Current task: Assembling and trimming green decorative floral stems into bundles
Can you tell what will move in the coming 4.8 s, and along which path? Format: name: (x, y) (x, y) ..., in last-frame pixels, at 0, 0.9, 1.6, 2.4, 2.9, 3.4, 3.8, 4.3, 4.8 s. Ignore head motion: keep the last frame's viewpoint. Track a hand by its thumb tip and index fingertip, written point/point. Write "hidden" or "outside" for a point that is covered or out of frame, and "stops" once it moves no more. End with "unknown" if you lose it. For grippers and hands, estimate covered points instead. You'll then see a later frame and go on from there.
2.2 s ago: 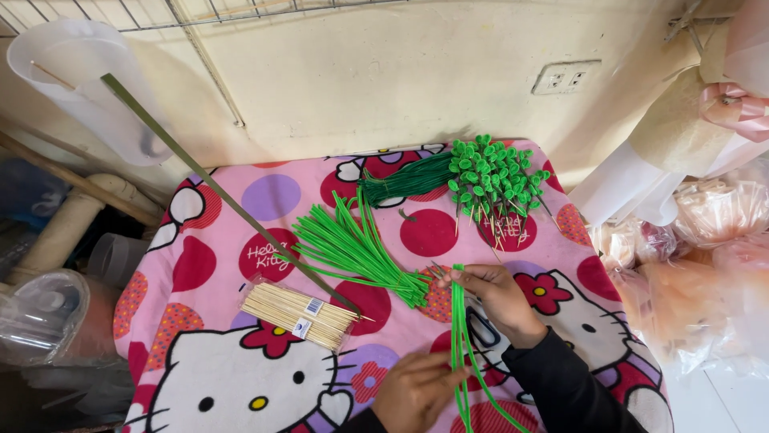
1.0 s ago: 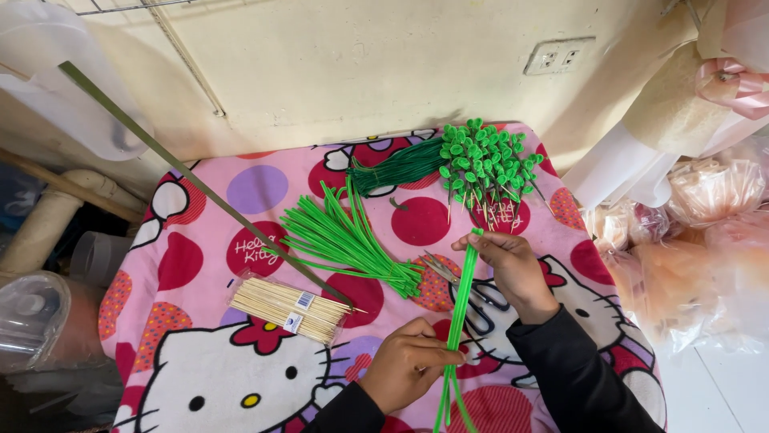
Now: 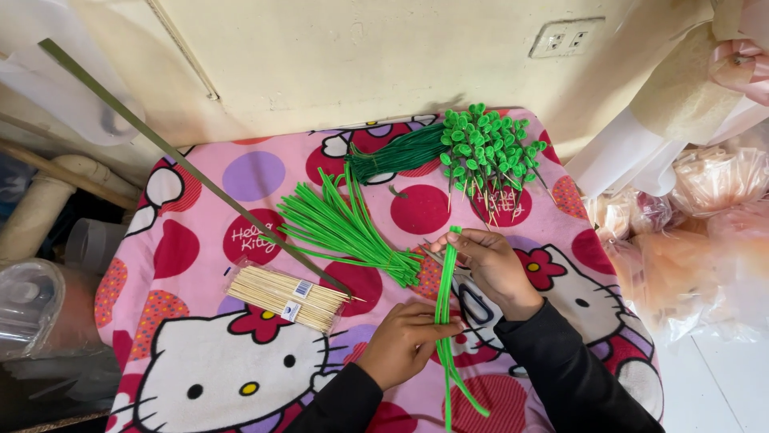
small bunch of green pipe cleaners: (442, 322) (463, 325) (470, 331) (463, 326) (459, 324) (458, 321) (458, 326) (429, 322) (414, 323)
left hand: (437, 332)/(463, 329) (454, 355)/(483, 350) (484, 406)/(499, 404) (471, 396)/(494, 393) (470, 404)/(484, 404) (468, 404)/(485, 401) (472, 420)/(491, 415) (426, 331)/(430, 319) (419, 315)/(426, 314)
right hand: (449, 237)/(437, 242) (452, 235)/(439, 241) (454, 231)/(444, 234) (451, 226)/(443, 231) (452, 223)/(446, 228) (451, 225)/(445, 231) (444, 236)/(436, 239) (418, 279)/(405, 280) (406, 293)/(394, 297)

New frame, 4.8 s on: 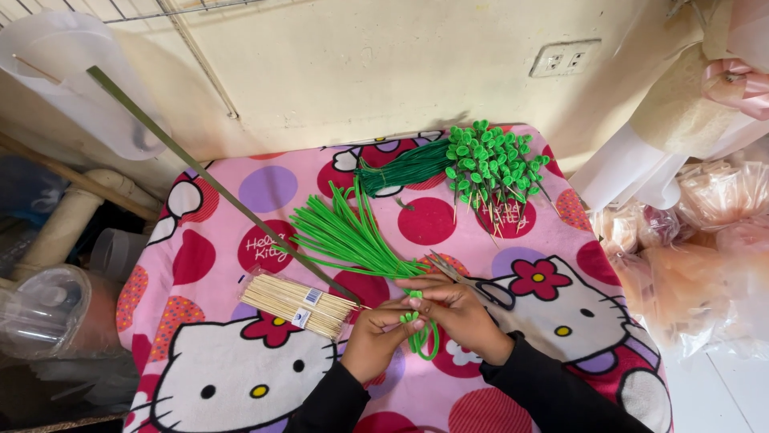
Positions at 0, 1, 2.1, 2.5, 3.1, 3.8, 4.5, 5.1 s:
small bunch of green pipe cleaners: (419, 330) (385, 295) (385, 286) (386, 286) (387, 286) (383, 292) (381, 298) (366, 309)
left hand: (424, 322)/(431, 321) (385, 288)/(366, 318) (387, 288)/(385, 269) (386, 288)/(389, 270) (385, 285)/(405, 282) (382, 286)/(405, 287) (381, 285)/(399, 304) (334, 271)/(343, 287)
right hand: (411, 301)/(400, 304) (392, 314)/(388, 310) (396, 298)/(397, 321) (396, 299)/(400, 321) (399, 297)/(403, 319) (394, 305)/(396, 323) (396, 309)/(396, 327) (390, 315)/(405, 337)

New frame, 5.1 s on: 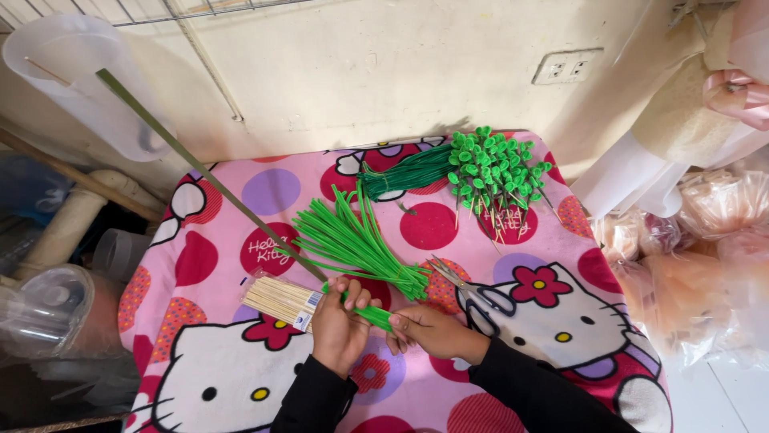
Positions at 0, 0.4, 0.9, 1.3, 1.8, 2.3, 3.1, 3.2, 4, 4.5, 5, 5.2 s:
small bunch of green pipe cleaners: (368, 313) (373, 323) (376, 325) (373, 326) (368, 321) (364, 315) (373, 323) (371, 320) (387, 321) (411, 329) stops
left hand: (336, 275)/(345, 291) (347, 279)/(357, 301) (348, 284)/(360, 305) (343, 283)/(354, 304) (338, 280)/(342, 296) (329, 271)/(332, 291) (348, 280)/(353, 302) (340, 277)/(345, 297) (385, 327)/(385, 300) (410, 337)/(400, 331) stops
right hand: (392, 319)/(407, 342) (397, 328)/(397, 341) (391, 325)/(393, 346) (391, 329)/(399, 355) (391, 329)/(408, 350) (388, 325)/(403, 345) (389, 326)/(402, 352) (391, 325)/(404, 351) (401, 324)/(420, 337) (413, 322)/(432, 337) stops

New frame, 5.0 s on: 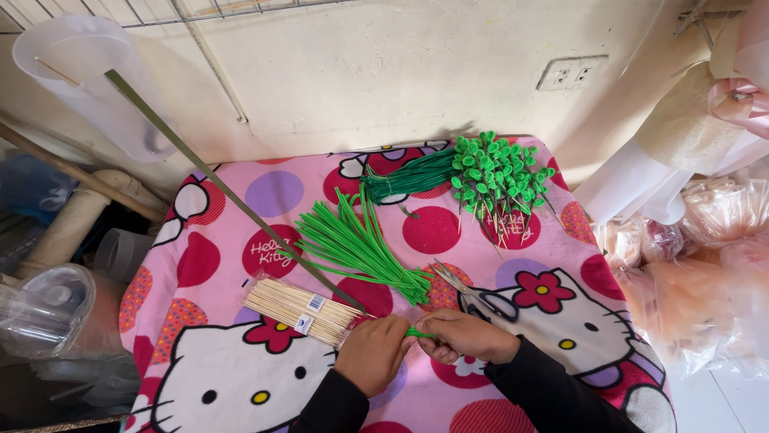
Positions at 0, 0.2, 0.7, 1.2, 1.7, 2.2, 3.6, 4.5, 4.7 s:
small bunch of green pipe cleaners: (413, 332) (414, 332) (413, 334) (412, 330) (387, 309) (369, 321) (365, 317) (370, 320) (374, 322)
dark-handled scissors: (473, 296) (473, 296) (473, 296) (473, 296) (471, 300) (471, 295) (449, 320) (430, 331) (431, 329)
left hand: (416, 339)/(403, 339) (415, 339)/(403, 338) (417, 341)/(406, 338) (414, 337)/(403, 335) (384, 306)/(392, 328) (361, 291)/(375, 315) (353, 287)/(370, 313) (358, 294)/(390, 284) (362, 296)/(395, 287)
right hand: (415, 326)/(431, 342) (417, 328)/(431, 343) (419, 329)/(429, 347) (415, 316)/(434, 337) (450, 272)/(455, 290) (480, 325)/(488, 312) (470, 346)/(448, 335) (467, 351)/(432, 367) (467, 349)/(432, 364)

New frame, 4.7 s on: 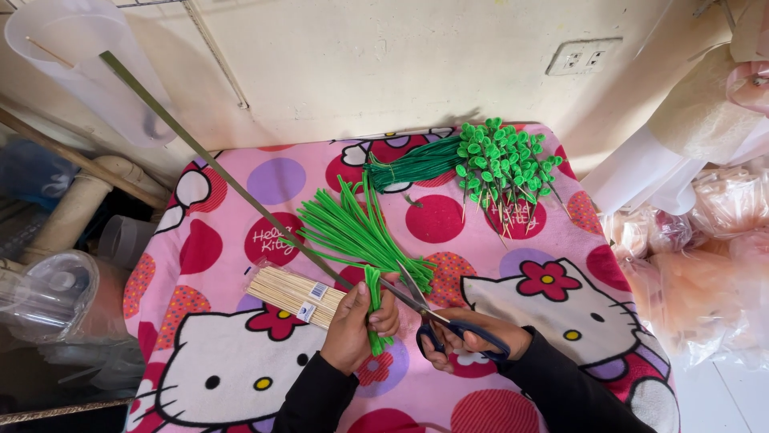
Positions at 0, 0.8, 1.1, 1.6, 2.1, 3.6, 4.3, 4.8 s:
small bunch of green pipe cleaners: (376, 310) (379, 313) (383, 311) (385, 307) (407, 301) (404, 307) (404, 307) (396, 321)
left hand: (364, 284)/(398, 275) (367, 283)/(399, 286) (370, 286)/(403, 275) (376, 289)/(406, 279) (402, 305)/(414, 309) (403, 305)/(400, 331) (406, 308)/(408, 328) (403, 300)/(402, 327)
right hand: (470, 338)/(434, 352) (465, 344)/(435, 353) (470, 338)/(435, 355) (470, 335)/(435, 353) (474, 336)/(420, 340) (471, 349)/(420, 358) (468, 356)/(418, 359) (440, 354)/(413, 356)

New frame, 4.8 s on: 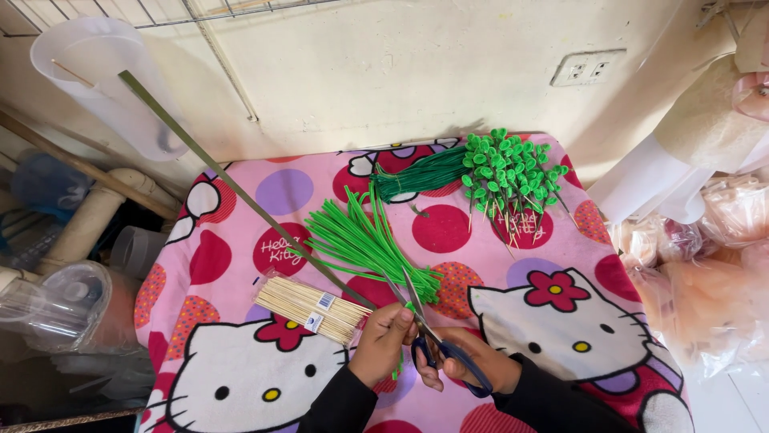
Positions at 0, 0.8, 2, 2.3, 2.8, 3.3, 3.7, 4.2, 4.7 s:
small bunch of green pipe cleaners: (402, 331) (396, 330) (398, 325) (393, 323) (402, 310) (390, 334) (360, 348) stops
dark-handled scissors: (428, 333) (459, 292) (472, 281) stops
single green pipe cleaner piece: hidden hidden hidden (406, 314) (444, 277) (439, 286) (434, 311) (442, 314) (440, 354)
left hand: (409, 310)/(408, 336) (391, 294)/(404, 311) (375, 297)/(388, 298) (374, 293)/(390, 294) (405, 311)/(409, 308) (421, 314)/(422, 291) (425, 316)/(429, 310) (432, 329)/(436, 333) (442, 334)/(438, 335)
right hand: (447, 365)/(420, 366) (464, 306)/(467, 288) (413, 330)/(432, 350) (421, 321)/(430, 336) (462, 287)/(459, 287) (450, 295)/(451, 298) (442, 307)/(447, 320) (454, 304)/(450, 309) (436, 325)/(442, 325)

